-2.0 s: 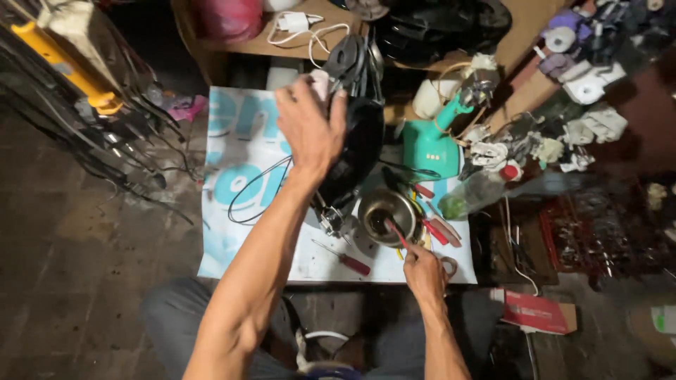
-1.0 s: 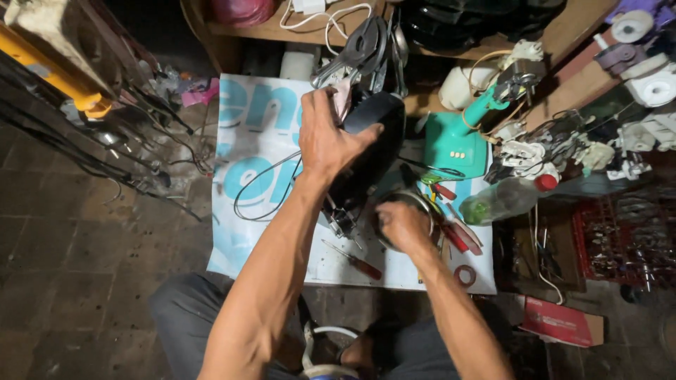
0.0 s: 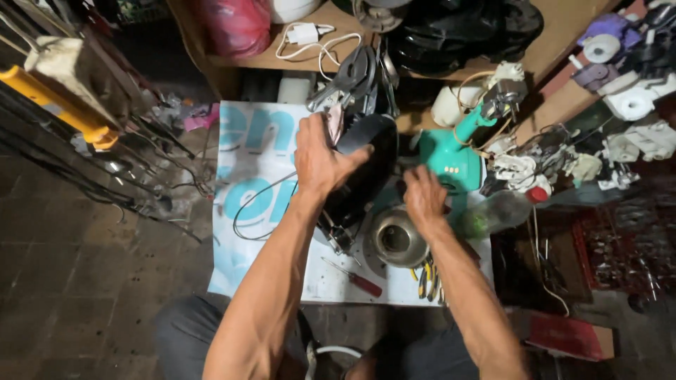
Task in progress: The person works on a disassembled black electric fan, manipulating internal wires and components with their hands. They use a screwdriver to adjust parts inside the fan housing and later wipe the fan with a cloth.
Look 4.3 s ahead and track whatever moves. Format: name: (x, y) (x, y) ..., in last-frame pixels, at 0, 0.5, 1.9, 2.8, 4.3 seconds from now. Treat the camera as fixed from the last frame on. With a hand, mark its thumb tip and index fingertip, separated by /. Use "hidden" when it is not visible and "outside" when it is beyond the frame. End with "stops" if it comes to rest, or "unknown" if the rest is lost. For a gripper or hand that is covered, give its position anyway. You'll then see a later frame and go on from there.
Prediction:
black electric fan body: (360, 173) (361, 172) (369, 170) (375, 171) (363, 172)
red toothbrush: (418, 165) (420, 156) (350, 221) (366, 241) hidden
right hand: (409, 187)/(405, 176) (424, 170)/(419, 161) (352, 230)/(349, 225) (372, 237)/(365, 232) (383, 202)/(384, 200)

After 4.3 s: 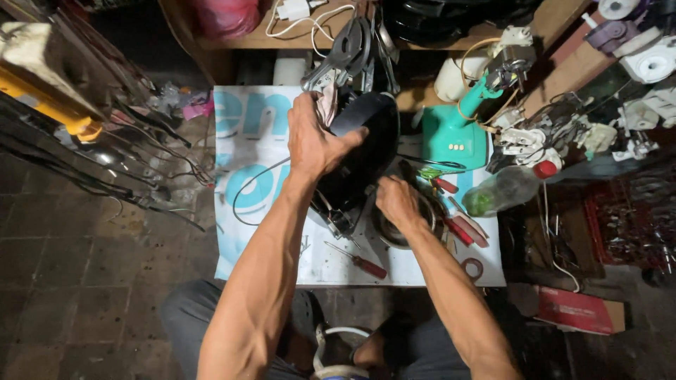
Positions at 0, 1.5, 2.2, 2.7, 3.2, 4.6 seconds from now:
right hand: (384, 187)/(384, 185) (396, 184)/(393, 178) (378, 194)/(374, 187) (384, 194)/(380, 194) (365, 203)/(363, 197) (368, 205)/(366, 204)

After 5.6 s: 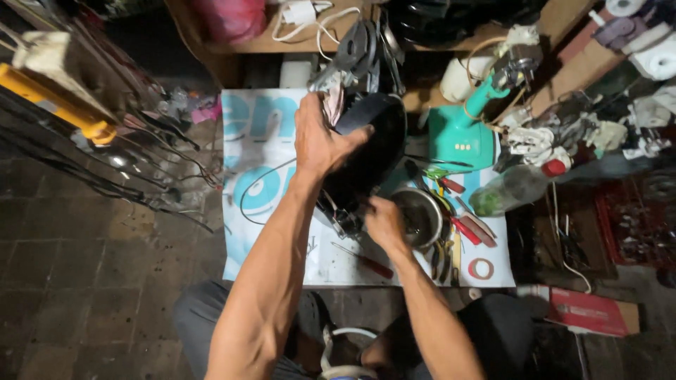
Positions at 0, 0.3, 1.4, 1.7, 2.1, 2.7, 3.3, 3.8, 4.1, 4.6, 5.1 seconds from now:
right hand: (367, 211)/(362, 205) (373, 212)/(368, 209) (371, 219)/(367, 211) (369, 217)/(363, 208) (367, 219)/(361, 209) (370, 196)/(367, 195) (370, 208)/(367, 199) (360, 210)/(355, 208) (368, 211)/(365, 206) (370, 214)/(363, 206) (362, 217)/(354, 208)

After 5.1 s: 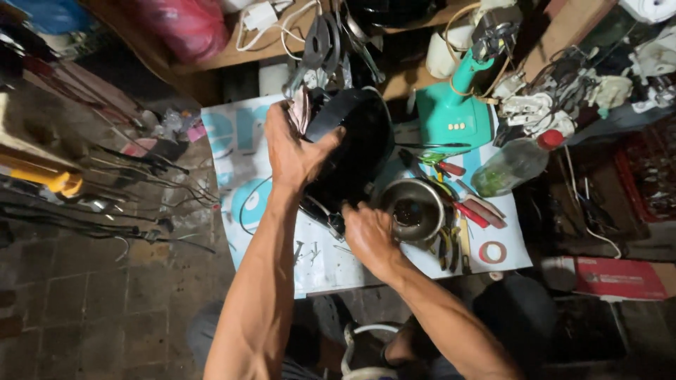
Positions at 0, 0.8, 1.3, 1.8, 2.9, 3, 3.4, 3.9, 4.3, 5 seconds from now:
black electric fan body: (350, 154) (348, 155) (345, 151) (348, 154) (338, 156) (335, 161) (336, 159) (336, 162) stops
red toothbrush: (345, 206) (359, 198) (353, 209) (345, 205) hidden hidden hidden (393, 151) hidden hidden
right hand: (353, 219)/(345, 210) (366, 215)/(358, 206) (357, 222)/(355, 211) (350, 227)/(351, 216) (381, 170)/(383, 168) (385, 162)/(386, 164) (391, 162)/(392, 164) (395, 157)/(391, 150) (390, 168)/(386, 160) (396, 160)/(396, 154)

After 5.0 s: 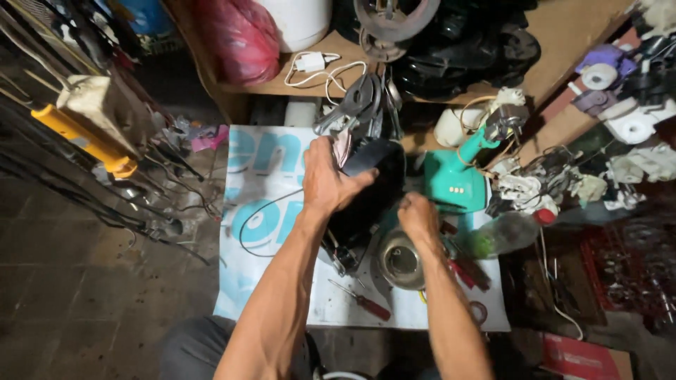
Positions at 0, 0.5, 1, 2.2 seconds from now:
right hand: (403, 206)/(403, 201) (415, 194)/(411, 188) (404, 203)/(408, 191) (406, 198)/(403, 195)

